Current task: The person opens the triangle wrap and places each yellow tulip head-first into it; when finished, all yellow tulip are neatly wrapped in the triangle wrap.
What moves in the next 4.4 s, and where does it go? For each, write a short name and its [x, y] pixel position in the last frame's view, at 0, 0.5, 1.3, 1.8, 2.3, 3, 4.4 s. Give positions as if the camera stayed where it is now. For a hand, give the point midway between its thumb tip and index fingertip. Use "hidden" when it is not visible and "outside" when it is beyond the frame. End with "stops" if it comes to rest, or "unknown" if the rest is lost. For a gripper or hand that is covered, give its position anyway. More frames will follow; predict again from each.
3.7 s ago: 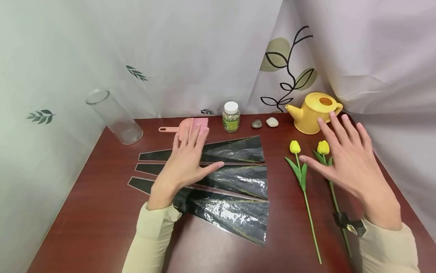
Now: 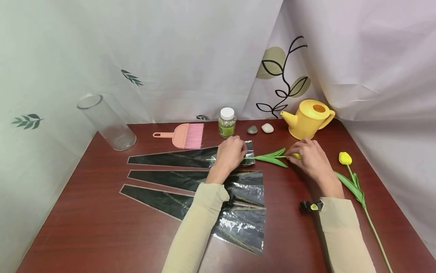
yellow tulip: [253, 158] [248, 158] [248, 158] [250, 158] [248, 157] [215, 159] [212, 157]
left hand: [240, 152] [246, 151] [246, 151] [246, 151] [245, 150] [248, 150] [253, 179]
right hand: [286, 158] [263, 155] [259, 154] [275, 154] [273, 155] [256, 155] [329, 194]

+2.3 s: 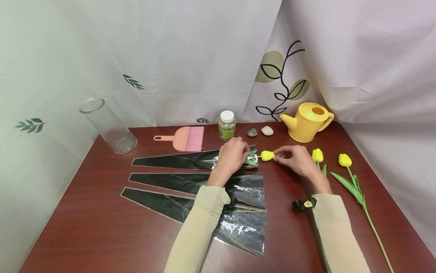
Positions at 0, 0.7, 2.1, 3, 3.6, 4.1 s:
yellow tulip: [248, 159] [215, 161] [212, 159] stops
yellow tulip: [324, 174] [324, 174] [324, 174] [331, 199] [333, 196] [338, 182]
left hand: [245, 153] [247, 152] [253, 181] [248, 186] stops
right hand: [272, 157] [256, 157] [329, 196] [326, 200] [325, 189] [330, 175]

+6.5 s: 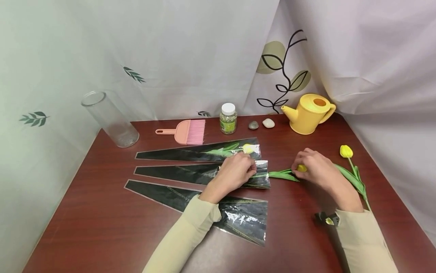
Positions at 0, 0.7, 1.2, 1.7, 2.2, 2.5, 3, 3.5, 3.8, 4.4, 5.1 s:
yellow tulip: [262, 175] [251, 177] [247, 180] [246, 181] [246, 180] [244, 180] [249, 181] [248, 181] [248, 181] [224, 176] [224, 176]
left hand: [252, 172] [254, 173] [255, 175] [255, 175] [255, 175] [255, 174] [256, 173] [255, 173] [256, 173] [253, 171] [253, 216]
right hand: [294, 174] [282, 178] [271, 179] [280, 177] [288, 183] [284, 182] [272, 180] [267, 180] [270, 179] [336, 170] [373, 205]

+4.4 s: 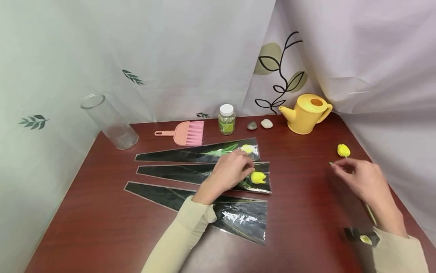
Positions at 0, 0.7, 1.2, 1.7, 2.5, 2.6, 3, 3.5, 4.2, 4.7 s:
yellow tulip: [362, 196] [362, 196] [362, 196] [362, 197] [358, 194] [358, 195] [356, 191] [346, 184] [331, 194] [289, 200]
left hand: [252, 171] [253, 215] [250, 218] [254, 219] [255, 216] [255, 216] [260, 211] [262, 207] [262, 203] [263, 202]
right hand: [333, 169] [370, 203] [369, 203] [369, 202] [363, 202] [361, 202] [358, 195] [347, 192] [324, 198] [284, 203]

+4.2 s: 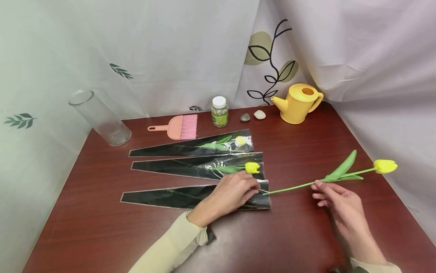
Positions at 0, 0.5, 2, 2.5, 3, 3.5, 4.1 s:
yellow tulip: [322, 181] [283, 188] [267, 193] [256, 198] [251, 201] stops
right hand: [316, 185] [278, 192] [305, 189] [288, 200] [273, 202] [272, 204] unknown

